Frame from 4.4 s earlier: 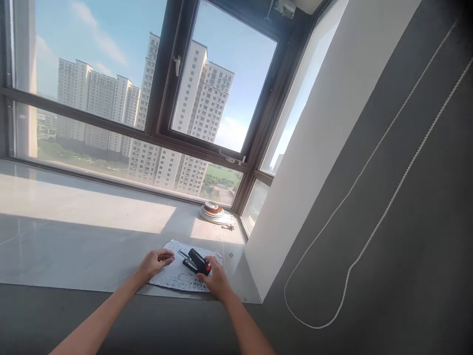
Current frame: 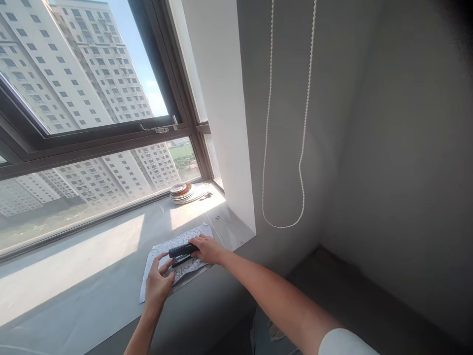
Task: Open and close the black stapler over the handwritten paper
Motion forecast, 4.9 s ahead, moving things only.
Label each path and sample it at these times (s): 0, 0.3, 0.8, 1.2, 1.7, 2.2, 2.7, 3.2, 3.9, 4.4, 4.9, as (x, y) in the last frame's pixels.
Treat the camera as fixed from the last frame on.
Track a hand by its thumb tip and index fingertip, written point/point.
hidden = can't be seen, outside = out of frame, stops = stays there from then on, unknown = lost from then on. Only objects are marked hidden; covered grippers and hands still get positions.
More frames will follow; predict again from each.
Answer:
black stapler: (183, 253) (188, 250) (201, 237) (202, 244) (198, 249) (189, 257) (191, 251) (191, 233) (201, 244) (220, 238) (193, 252)
handwritten white paper: (177, 261) (177, 261) (177, 261) (177, 261) (177, 261) (177, 261) (177, 261) (177, 261) (183, 258) (202, 253) (206, 246)
left hand: (171, 270)/(167, 253) (165, 274)/(167, 261) (150, 289)/(152, 273) (151, 288)/(152, 273) (151, 289)/(152, 273) (151, 288)/(152, 272) (151, 288)/(152, 273) (150, 288)/(152, 273) (126, 288)/(132, 279) (111, 303)/(116, 295) (83, 317)/(84, 305)
right hand: (191, 255)/(187, 245) (197, 248)/(192, 241) (208, 240)/(203, 233) (208, 244)/(202, 240) (198, 239)/(195, 239) (179, 256)/(179, 253) (186, 259)/(183, 251) (187, 237)/(187, 230) (199, 248)/(198, 241) (210, 230)/(211, 230) (217, 226)/(214, 222)

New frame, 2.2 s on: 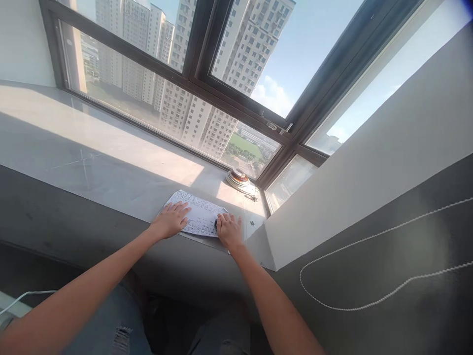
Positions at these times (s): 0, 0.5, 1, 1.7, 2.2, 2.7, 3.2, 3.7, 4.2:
black stapler: (220, 226) (224, 223) (236, 212) (235, 226) (253, 238) (230, 227) stops
handwritten white paper: (197, 215) (197, 215) (197, 215) (214, 223) (228, 234) (226, 230) (177, 213) (157, 208) (196, 218)
left hand: (186, 218)/(190, 208) (186, 218)/(190, 209) (186, 218)/(190, 209) (179, 203)/(182, 200) (161, 201)/(163, 198) (144, 192)/(146, 185) (134, 179)/(137, 180) (133, 179)/(137, 183) (142, 189)/(142, 190)
right hand: (219, 219)/(216, 216) (220, 226)/(221, 218) (234, 213)/(236, 208) (233, 229)/(234, 222) (252, 226)/(249, 225) (247, 226)/(246, 219) (203, 202)/(200, 195) (187, 197)/(186, 186) (221, 213)/(217, 203)

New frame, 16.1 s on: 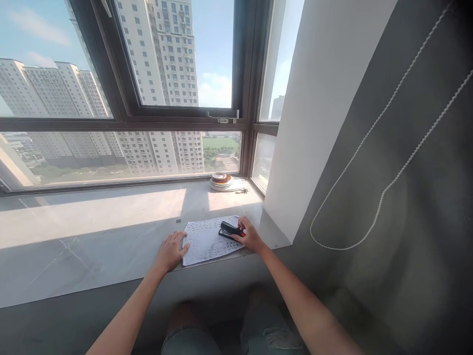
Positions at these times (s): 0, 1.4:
black stapler: (231, 232) (240, 230)
right hand: (234, 234)/(239, 230) (243, 218)/(244, 223)

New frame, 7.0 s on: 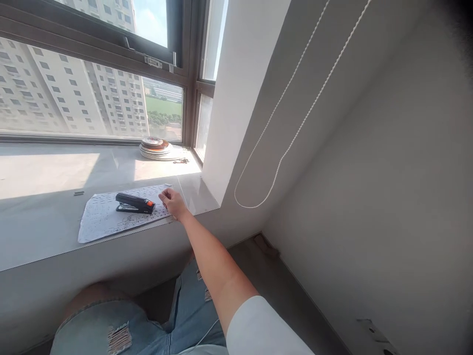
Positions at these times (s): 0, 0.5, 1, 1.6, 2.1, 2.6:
right hand: (160, 195)/(164, 198) (158, 195)/(164, 199) (159, 193)/(166, 204) (146, 214)/(150, 204) (157, 199)/(155, 196) unknown

